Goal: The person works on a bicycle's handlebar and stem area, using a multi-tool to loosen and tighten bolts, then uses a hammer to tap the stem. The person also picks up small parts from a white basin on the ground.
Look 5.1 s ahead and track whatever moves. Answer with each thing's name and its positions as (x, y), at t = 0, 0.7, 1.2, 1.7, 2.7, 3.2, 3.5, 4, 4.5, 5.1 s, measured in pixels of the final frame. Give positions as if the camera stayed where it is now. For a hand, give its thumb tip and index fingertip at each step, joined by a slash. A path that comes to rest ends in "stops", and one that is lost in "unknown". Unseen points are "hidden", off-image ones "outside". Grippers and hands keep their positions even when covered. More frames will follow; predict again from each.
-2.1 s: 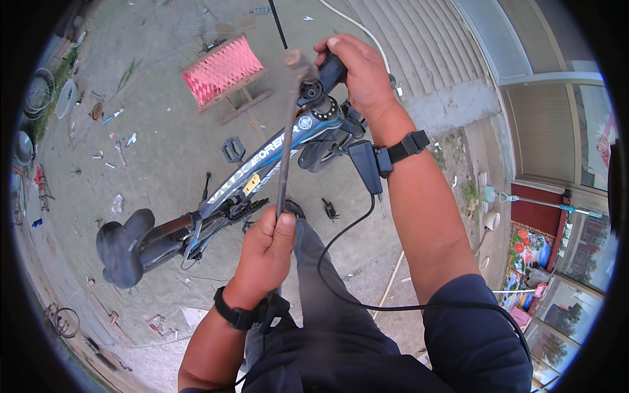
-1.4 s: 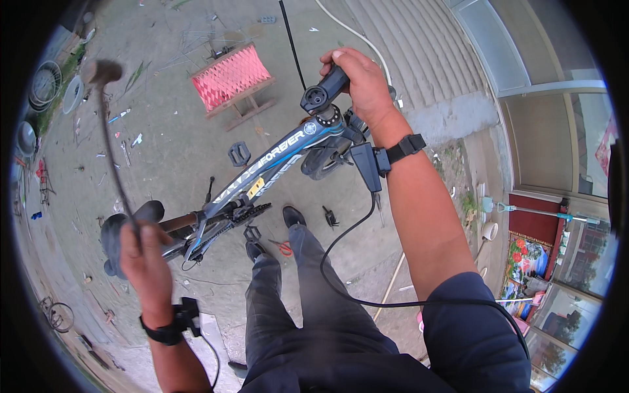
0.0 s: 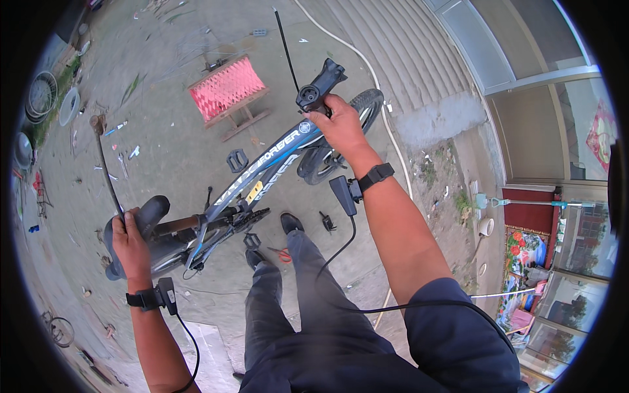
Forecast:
metal-handled hammer: (105, 172) (89, 172) (143, 296) (271, 363) (241, 372) (210, 371) (175, 373) (132, 350) (76, 312) (51, 258)
left hand: (126, 213)/(132, 212) (107, 210)/(119, 208) (175, 331)/(182, 335) (276, 377)/(275, 379) (245, 384)/(240, 376) (211, 383)/(209, 379) (181, 385)/(180, 382) (132, 362)/(134, 359) (95, 355)/(98, 354) (49, 273)/(51, 273)
right hand: (308, 116)/(313, 102) (372, 291)/(376, 284) (387, 280)/(384, 271) (410, 273)/(407, 267) (364, 282)/(363, 274) (289, 284)/(290, 274) (194, 303)/(198, 291) (119, 275)/(125, 268) (74, 225)/(81, 219) (62, 187)/(68, 184)

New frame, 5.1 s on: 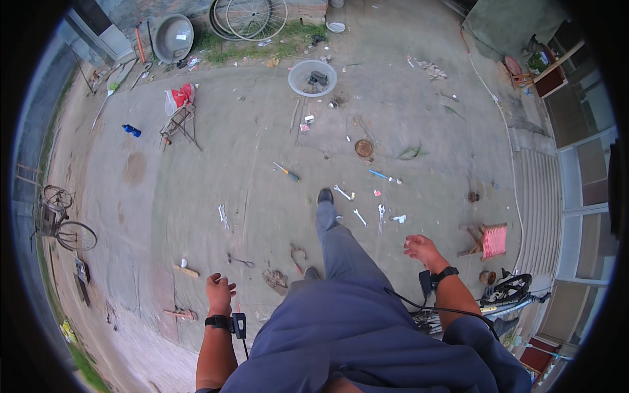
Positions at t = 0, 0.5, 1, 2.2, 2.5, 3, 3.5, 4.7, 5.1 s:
round black stem cap with bolt: hidden hidden hidden hidden hidden hidden (314, 96) (324, 90) (322, 85)
left hand: (224, 279)/(220, 275) (225, 181)/(221, 181) (229, 95)/(227, 100) (304, 87)/(307, 85) (307, 88)/(310, 86) (307, 97)/(308, 96) (305, 92)/(305, 93) (311, 88)/(313, 87) (309, 90)/(308, 88)
right hand: (407, 242)/(405, 239) (383, 137)/(382, 140) (369, 102)/(370, 105) (314, 93)/(318, 95) (313, 94)/(316, 95) (313, 98)/(313, 98) (315, 96)/(315, 98) (321, 88)/(322, 90) (323, 85)/(322, 87)

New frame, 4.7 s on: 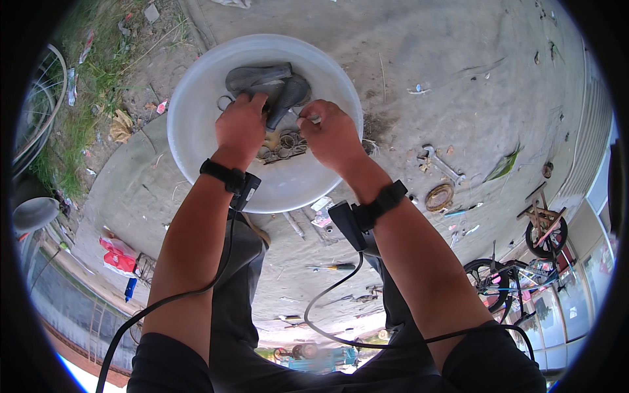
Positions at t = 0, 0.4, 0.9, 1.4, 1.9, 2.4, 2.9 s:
black stem clamp plate with bolts: hidden hidden (307, 332) hidden hidden outside outside
round black stem cap with bolt: (313, 118) (304, 126) (321, 261) outside outside outside (523, 369)
left hand: (261, 113)/(263, 99) (259, 120)/(252, 111) (315, 267)/(314, 260) unknown
right hand: (302, 122)/(305, 118) (308, 134)/(305, 130) (354, 262)/(331, 242) outside outside outside (522, 372)/(525, 364)

